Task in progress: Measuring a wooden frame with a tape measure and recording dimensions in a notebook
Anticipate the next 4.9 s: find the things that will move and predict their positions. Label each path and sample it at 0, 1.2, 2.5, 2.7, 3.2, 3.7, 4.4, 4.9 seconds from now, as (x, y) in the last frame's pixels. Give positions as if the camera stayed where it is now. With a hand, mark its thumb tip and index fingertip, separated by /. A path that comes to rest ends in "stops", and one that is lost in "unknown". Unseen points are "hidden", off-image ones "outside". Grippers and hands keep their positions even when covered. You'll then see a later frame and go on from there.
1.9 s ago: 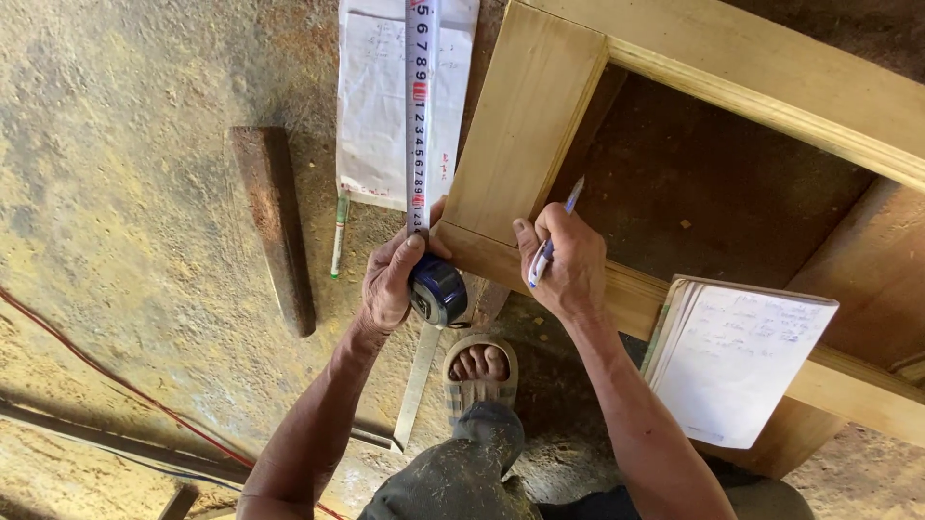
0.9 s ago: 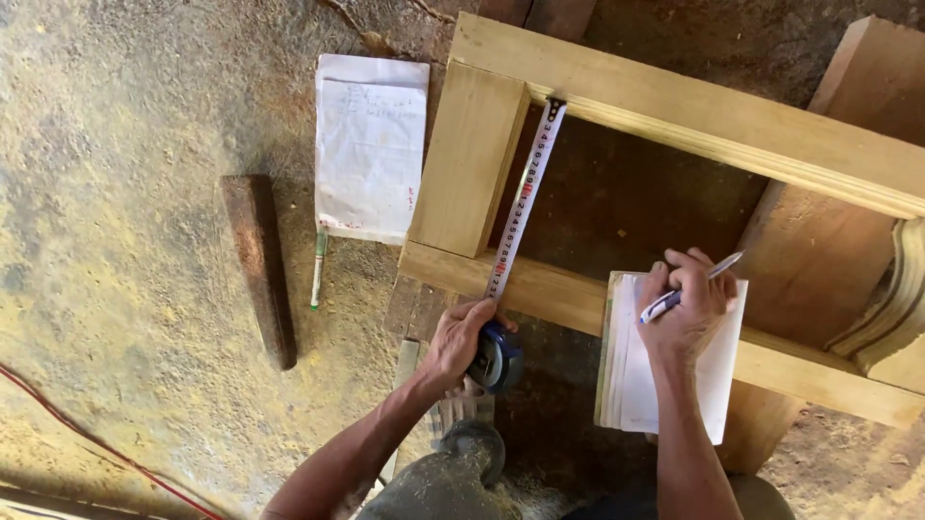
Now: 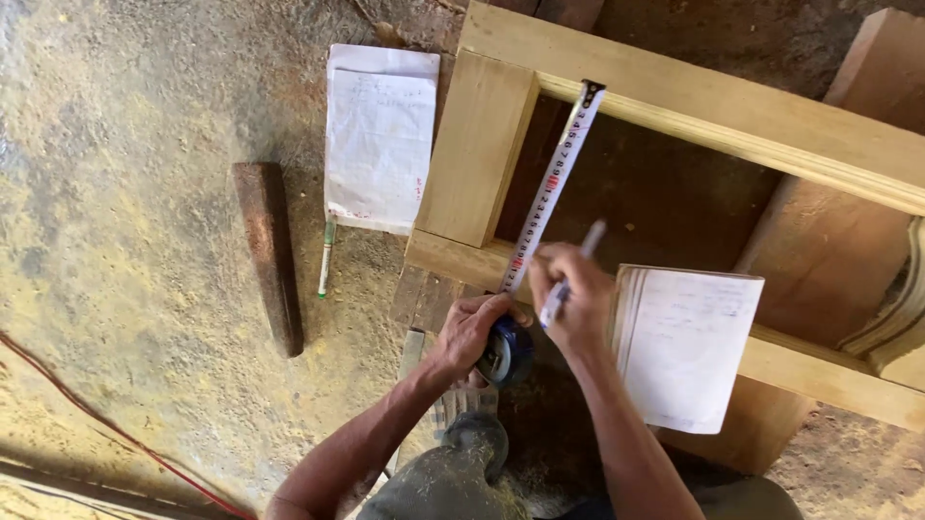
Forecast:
blue and white ballpoint pen: (572, 274) (554, 255) (568, 249) stops
left hand: (511, 295)/(523, 318) (500, 315)/(515, 332) (506, 305)/(525, 332) stops
right hand: (541, 260)/(552, 284) (522, 235)/(539, 272) (531, 226)/(551, 260) (531, 227)/(552, 262) (530, 229)/(551, 262) (530, 229)/(549, 262) (534, 226)/(552, 261) (538, 227)/(552, 264)

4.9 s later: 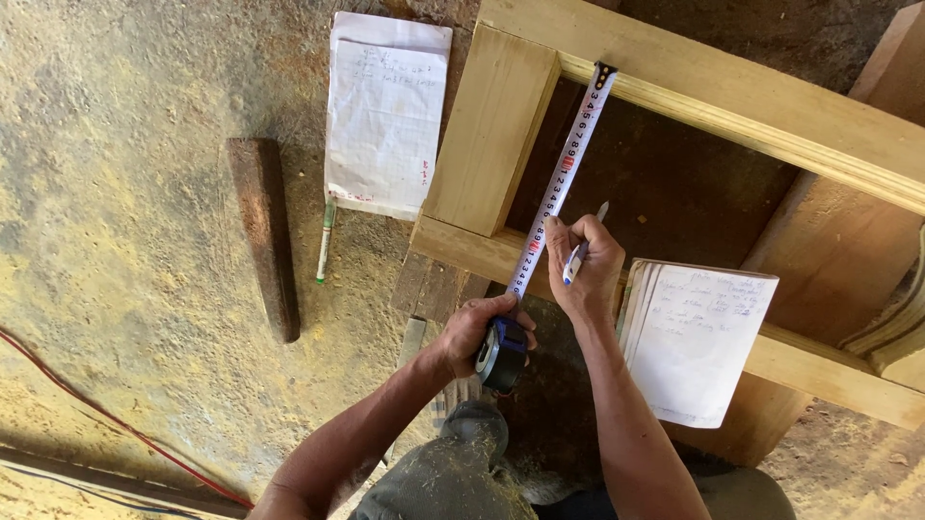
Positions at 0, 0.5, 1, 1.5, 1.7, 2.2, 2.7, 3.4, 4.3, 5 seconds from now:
blue and black tape measure: (503, 354) (501, 354) (501, 354) (501, 355) (501, 354) (501, 355) (501, 354) (503, 349) (500, 335) (491, 337)
blue and white ballpoint pen: (584, 244) (582, 246) (580, 246) (580, 246) (580, 246) (581, 247) (580, 245) (583, 245) (584, 246) (643, 354)
left hand: (515, 298)/(532, 324) (513, 298)/(530, 323) (513, 299)/(529, 325) (514, 300)/(530, 326) (514, 298)/(530, 325) (513, 300)/(530, 326) (513, 299)/(530, 325) (516, 297)/(534, 324) (516, 285)/(531, 308) (495, 288)/(519, 308)
right hand: (552, 219)/(565, 258) (544, 222)/(564, 258) (545, 222)/(564, 258) (545, 220)/(563, 257) (545, 221)/(564, 259) (546, 221)/(565, 259) (544, 221)/(564, 257) (547, 224)/(563, 258) (550, 222)/(567, 255) (658, 297)/(666, 315)

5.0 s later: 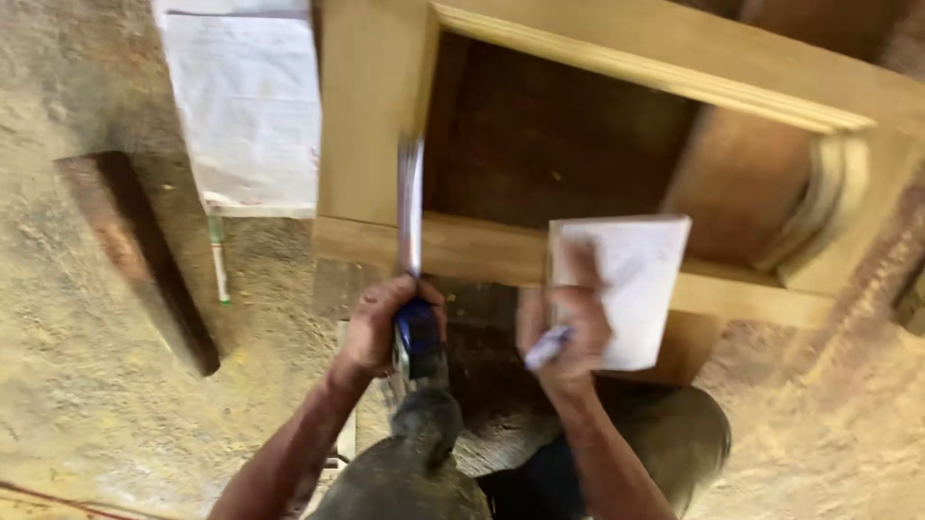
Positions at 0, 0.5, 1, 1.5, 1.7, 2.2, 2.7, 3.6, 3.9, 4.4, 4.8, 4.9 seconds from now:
blue and black tape measure: (419, 335) (500, 374) (472, 343) stops
blue and white ballpoint pen: (571, 326) (626, 324) (582, 313) (612, 312) (607, 307) (603, 301) (623, 309) (611, 306) stops
notebook with handwritten page: (622, 292) (555, 269) (545, 264) stops
left hand: (414, 283)/(444, 298) (518, 322)/(529, 330) (480, 295)/(492, 281) (489, 296)/(498, 278) (488, 293)/(496, 279) (490, 298)/(505, 279) stops
right hand: (577, 266)/(588, 282) (598, 299)/(607, 316) (545, 293)/(553, 305) (595, 289)/(579, 263) (573, 284)/(574, 275) (562, 281)/(569, 269) (577, 280)/(585, 281) (573, 277)/(577, 280) stops

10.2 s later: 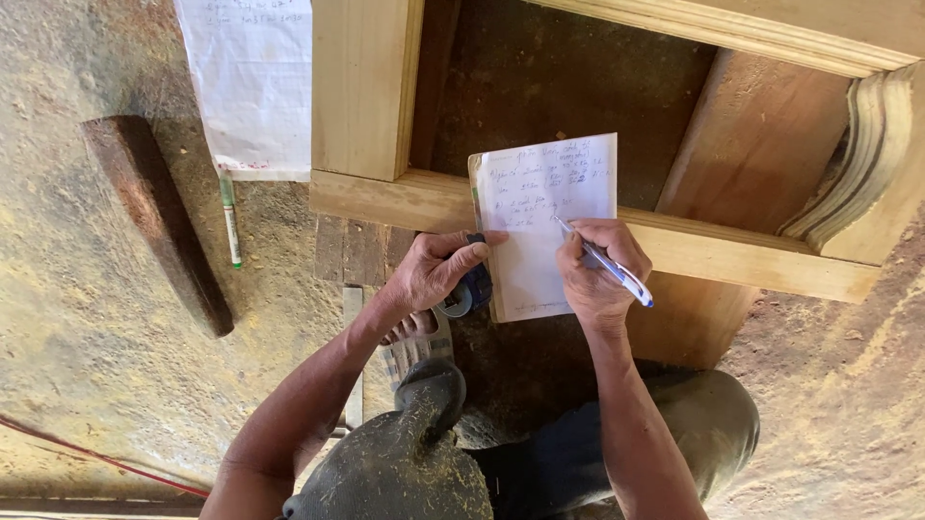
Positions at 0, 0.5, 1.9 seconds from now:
blue and white ballpoint pen: (607, 263) (626, 267) (623, 266)
right hand: (573, 231)/(578, 238) (591, 233)/(596, 242) (599, 235)/(599, 235)

